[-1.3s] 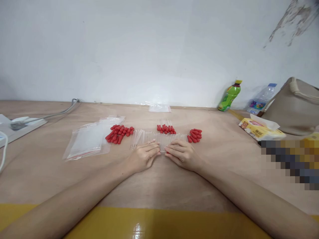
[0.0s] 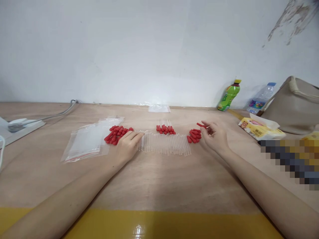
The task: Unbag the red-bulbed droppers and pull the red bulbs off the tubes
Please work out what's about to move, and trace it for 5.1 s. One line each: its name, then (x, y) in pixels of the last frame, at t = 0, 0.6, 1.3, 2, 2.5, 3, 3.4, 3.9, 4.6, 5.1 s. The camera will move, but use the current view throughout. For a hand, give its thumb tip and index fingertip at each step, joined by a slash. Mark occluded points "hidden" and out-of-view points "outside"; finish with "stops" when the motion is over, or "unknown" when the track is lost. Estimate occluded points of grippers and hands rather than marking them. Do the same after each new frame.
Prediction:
red rubber bulb: hidden (174, 132) (174, 132) (174, 132) (174, 131) (172, 146) (169, 148) (164, 153) (166, 154) (169, 154)
clear dropper tube: hidden hidden hidden hidden (171, 123) (159, 145) (159, 148) (160, 152) (160, 154) (161, 154)
left hand: (140, 137)/(145, 135) (153, 151)/(153, 142) (151, 153)/(153, 141) (151, 153)/(153, 139) (151, 153)/(153, 139) (152, 146)/(157, 135) (158, 150)/(161, 147) (158, 153)/(162, 150) (158, 155)/(161, 153) (155, 155)/(159, 153)
right hand: (202, 128)/(201, 123) (200, 130)/(199, 130) (192, 141)/(193, 138) (178, 127)/(181, 133) (173, 126)/(175, 132) (176, 146)/(176, 145) (168, 151)/(166, 144) (164, 154)/(162, 150) (168, 156)/(163, 152) (175, 156)/(167, 152)

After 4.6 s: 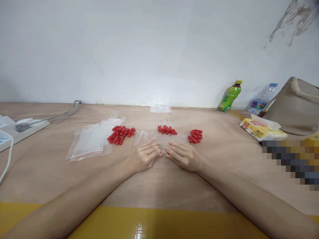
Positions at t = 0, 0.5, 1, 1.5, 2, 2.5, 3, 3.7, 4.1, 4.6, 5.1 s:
red rubber bulb: (167, 153) (171, 154) (204, 124) (203, 125) (199, 129) (198, 130) hidden hidden hidden hidden hidden
clear dropper tube: (162, 153) (163, 153) (148, 129) (151, 136) hidden hidden hidden hidden hidden hidden hidden
red rubber bulb: hidden hidden (175, 132) (175, 132) (175, 132) (175, 132) (175, 132) (177, 141) (170, 149) (166, 153) (169, 154)
clear dropper tube: hidden hidden hidden hidden hidden hidden (171, 124) (166, 138) (162, 149) (162, 152) (163, 153)
left hand: (159, 154)/(163, 152) (157, 154)/(160, 153) (143, 136)/(148, 130) (152, 143)/(155, 138) (155, 153)/(157, 142) (155, 153)/(157, 141) (155, 152)/(157, 141) (155, 147)/(159, 135) (161, 152)/(164, 149) (161, 154)/(163, 152) (160, 155)/(163, 153)
right hand: (169, 155)/(164, 151) (177, 155)/(169, 152) (203, 126)/(203, 123) (205, 126)/(205, 124) (198, 126)/(197, 127) (197, 122)/(196, 123) (174, 129)/(178, 135) (178, 142)/(175, 138) (170, 153)/(168, 148) (166, 154)/(166, 153) (170, 155)/(168, 152)

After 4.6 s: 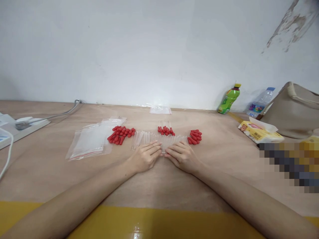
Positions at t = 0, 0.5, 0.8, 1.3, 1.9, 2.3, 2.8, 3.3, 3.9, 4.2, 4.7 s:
red rubber bulb: (166, 153) (169, 155) (183, 144) (202, 127) (198, 135) (195, 132) hidden hidden hidden hidden hidden
clear dropper tube: (161, 153) (163, 154) (154, 142) (152, 134) hidden hidden hidden hidden hidden hidden hidden
red rubber bulb: hidden hidden hidden hidden hidden hidden (172, 130) (178, 125) (172, 150) (168, 152) (170, 154)
clear dropper tube: hidden hidden hidden hidden hidden hidden (169, 123) (170, 121) (162, 149) (162, 151) (164, 154)
left hand: (160, 154)/(163, 153) (160, 155)/(163, 153) (150, 146)/(152, 144) (148, 139)/(154, 135) (158, 154)/(160, 143) (153, 156)/(159, 144) (154, 154)/(157, 142) (153, 152)/(157, 139) (161, 152)/(162, 148) (161, 153)/(163, 151) (160, 154)/(161, 154)
right hand: (166, 155)/(166, 154) (170, 155)/(167, 153) (182, 146)/(181, 144) (201, 130)/(200, 129) (194, 137)/(196, 138) (194, 133)/(194, 135) (172, 127)/(175, 132) (175, 125)/(176, 128) (173, 152)/(171, 148) (169, 153)/(167, 151) (171, 155)/(168, 154)

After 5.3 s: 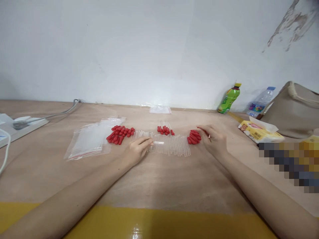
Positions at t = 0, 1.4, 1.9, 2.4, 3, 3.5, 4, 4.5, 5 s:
red rubber bulb: hidden hidden (168, 129) (168, 125) (169, 149) (165, 152) (166, 155) (170, 155) (208, 122)
clear dropper tube: hidden hidden (166, 123) (161, 120) (160, 148) (160, 152) (161, 154) (163, 155) (154, 134)
left hand: (150, 144)/(154, 141) (159, 157)/(160, 145) (157, 154)/(159, 143) (154, 147)/(158, 135) (159, 150)/(161, 147) (161, 154)/(163, 152) (159, 156)/(163, 154) (157, 156)/(160, 155) (148, 140)/(156, 133)
right hand: (199, 131)/(197, 129) (201, 124)/(200, 125) (164, 129)/(168, 131) (170, 128)/(168, 127) (166, 153)/(165, 144) (166, 154)/(163, 152) (168, 155)/(164, 152) (174, 157)/(169, 154) (205, 124)/(205, 121)

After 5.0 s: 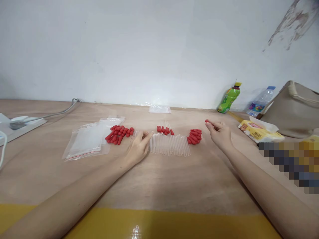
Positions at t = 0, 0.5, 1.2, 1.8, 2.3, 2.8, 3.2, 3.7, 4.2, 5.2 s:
red rubber bulb: (208, 121) (198, 127) (196, 128) (196, 128) (196, 128) (196, 128) (196, 128) (196, 128) (196, 128) hidden
clear dropper tube: (154, 134) (160, 139) hidden hidden hidden hidden hidden hidden hidden hidden
red rubber bulb: hidden hidden hidden (166, 130) (173, 145) (167, 151) (169, 154) (179, 147) (204, 121) (196, 125)
clear dropper tube: hidden hidden hidden (166, 123) (163, 141) (162, 149) (162, 153) (159, 149) (157, 133) hidden
left hand: (148, 140)/(155, 133) (155, 145)/(165, 138) (161, 155)/(164, 144) (159, 153)/(162, 144) (156, 145)/(163, 138) (161, 151)/(163, 149) (160, 153)/(162, 152) (153, 150)/(157, 149) (150, 140)/(159, 135) (163, 157)/(168, 147)
right hand: (205, 124)/(205, 121) (201, 127)/(202, 126) (194, 128)/(194, 129) (166, 129)/(169, 133) (177, 146)/(174, 143) (167, 152)/(166, 148) (169, 154)/(167, 150) (179, 149)/(176, 148) (200, 122)/(202, 122) (195, 124)/(195, 125)

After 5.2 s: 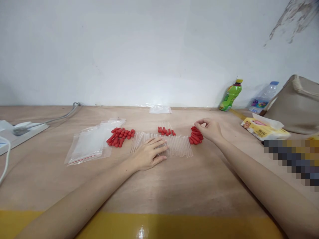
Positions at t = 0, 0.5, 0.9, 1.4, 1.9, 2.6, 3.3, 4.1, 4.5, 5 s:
red rubber bulb: (173, 133) (173, 132) (178, 127) (173, 153) (171, 155) (194, 133) (202, 127) hidden hidden hidden
clear dropper tube: hidden (171, 125) (173, 121) (166, 151) (166, 154) (158, 136) (163, 140) hidden hidden hidden
clear dropper with red bulb: hidden hidden hidden hidden hidden (169, 129) (169, 129) (169, 129) (170, 133) (170, 139)
left hand: (165, 158)/(169, 147) (163, 158)/(166, 146) (162, 155)/(164, 144) (162, 153)/(166, 148) (163, 156)/(166, 153) (151, 143)/(158, 136) (163, 151)/(165, 138) (164, 156)/(163, 141) (164, 156)/(160, 137) (160, 148)/(163, 135)
right hand: (196, 123)/(196, 125) (172, 129)/(177, 133) (177, 127)/(179, 131) (175, 152)/(172, 151) (171, 157)/(169, 154) (198, 132)/(194, 131) (202, 126)/(203, 125) (184, 128)/(186, 132) unknown

